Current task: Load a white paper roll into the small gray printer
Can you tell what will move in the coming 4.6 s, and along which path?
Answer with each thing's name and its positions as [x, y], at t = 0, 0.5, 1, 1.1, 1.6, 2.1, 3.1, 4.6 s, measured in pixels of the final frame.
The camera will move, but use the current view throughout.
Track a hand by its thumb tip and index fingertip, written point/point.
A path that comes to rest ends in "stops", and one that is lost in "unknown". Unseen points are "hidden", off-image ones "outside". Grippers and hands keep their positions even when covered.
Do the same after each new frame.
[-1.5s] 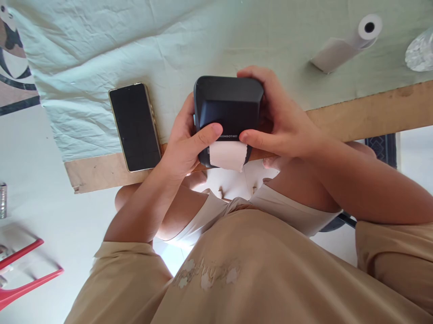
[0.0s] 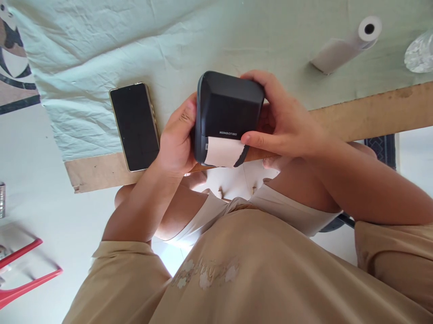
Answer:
small gray printer: [228, 115] [229, 115] [230, 100] [231, 97] [230, 106] [225, 100] stops
white paper roll with wide core: [224, 151] [223, 150] [230, 123] [232, 124] [239, 134] [306, 79] [282, 89] [282, 89]
white paper roll with narrow core: [349, 44] [349, 44] [349, 44] [349, 44] [349, 44] [349, 44] [343, 47] [284, 98]
left hand: [170, 92]/[200, 120] [161, 85]/[218, 101] [194, 95]/[221, 107] [194, 94]/[221, 108] [217, 103]/[231, 113] [188, 88]/[212, 108] [194, 90]/[216, 109] [207, 91]/[220, 108]
right hand: [234, 144]/[232, 84] [234, 150]/[233, 81] [298, 43]/[301, 60] [292, 49]/[300, 70] [239, 134]/[230, 109] [274, 92]/[281, 81] [314, 73]/[340, 19] [260, 104]/[260, 99]

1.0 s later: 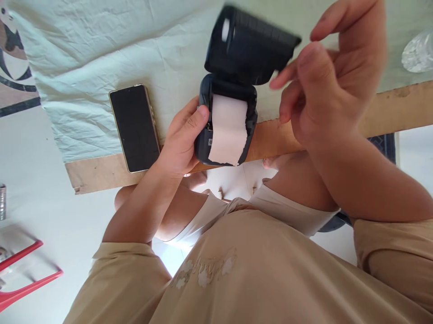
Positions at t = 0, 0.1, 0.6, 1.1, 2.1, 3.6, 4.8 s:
white paper roll with wide core: [229, 124] [230, 125] [238, 135] [304, 80] [280, 90] stops
white paper roll with narrow core: [346, 45] [346, 45] [346, 45] [346, 45] [341, 48] [281, 100] [225, 126]
left hand: [193, 97]/[220, 108] [193, 96]/[220, 110] [215, 105]/[230, 114] [187, 89]/[211, 109] [193, 91]/[215, 110] [205, 92]/[219, 110] [205, 108]/[216, 102]
right hand: [295, 45]/[298, 62] [289, 51]/[297, 71] [238, 134]/[229, 110] [271, 93]/[279, 82] [312, 74]/[337, 21] [258, 105]/[258, 100] [230, 150]/[231, 160]

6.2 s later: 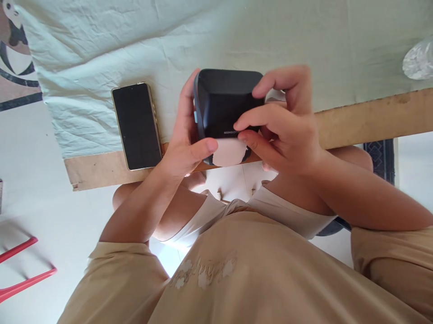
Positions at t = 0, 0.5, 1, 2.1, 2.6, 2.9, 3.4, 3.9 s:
small gray printer: [227, 112] [230, 117] [230, 114] [233, 98] [233, 102] [236, 100] [229, 99] [230, 99]
white paper roll with narrow core: [229, 151] [228, 156] [228, 152] [231, 131] [240, 137] [250, 130] [388, 47] [342, 58]
left hand: [213, 142]/[206, 78] [215, 132]/[220, 87] [187, 93]/[220, 94] [210, 113]/[230, 102] [215, 130]/[235, 100] [205, 112]/[227, 106] [202, 100]/[217, 97] [198, 93]/[218, 99]
right hand: [241, 126]/[231, 122] [233, 138]/[233, 90] [237, 135]/[235, 87] [287, 101]/[284, 89] [249, 130]/[239, 113] [249, 142]/[243, 120] [334, 63]/[357, 44] [318, 90]/[345, 37]

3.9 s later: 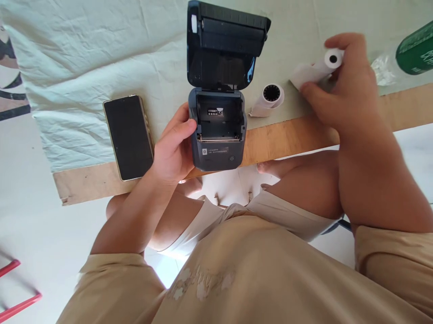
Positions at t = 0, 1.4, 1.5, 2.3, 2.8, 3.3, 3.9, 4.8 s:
small gray printer: [219, 110] [219, 115] [216, 116] [216, 110] [218, 110] [215, 123] stops
white paper roll with wide core: [267, 100] [266, 106] [241, 114] [218, 134] [223, 139] [220, 158] stops
left hand: [189, 106]/[208, 109] [185, 105]/[206, 110] [192, 112]/[207, 110] [187, 107]/[209, 113] [218, 150]/[195, 86] [208, 136]/[199, 101] [214, 144]/[206, 107] [205, 136]/[204, 104]
right hand: [301, 98]/[320, 52] [262, 123]/[244, 74] [238, 128]/[218, 93] [227, 137]/[226, 148] [260, 77]/[248, 56] [227, 139]/[219, 96] [223, 146]/[217, 93] [229, 267]/[214, 262]

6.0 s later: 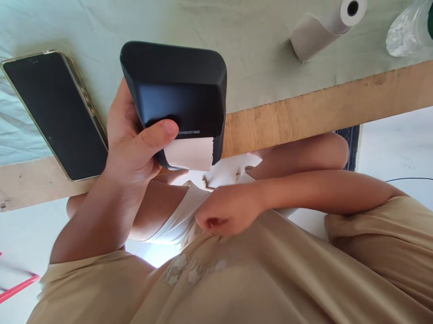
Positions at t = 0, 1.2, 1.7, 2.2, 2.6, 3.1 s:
left hand: [176, 122]/[169, 79] [164, 124]/[162, 78] [161, 136]/[170, 79] [181, 127]/[174, 78] [180, 130]/[172, 75] [187, 131]/[171, 78]
right hand: [216, 233]/[219, 236] [231, 243]/[226, 233] [238, 251]/[220, 251] [215, 219]/[212, 227] outside/[245, 298] [234, 301]/[246, 264]

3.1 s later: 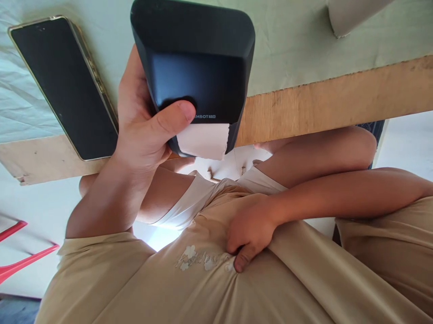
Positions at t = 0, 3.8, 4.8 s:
small gray printer: [196, 76] [201, 94] [201, 52]
white paper roll with wide core: [204, 140] [204, 148] [206, 101]
left hand: [205, 106]/[186, 47] [137, 44]/[176, 70] [119, 23]/[179, 31]
right hand: [235, 287]/[249, 254] [244, 82]/[252, 89] unknown

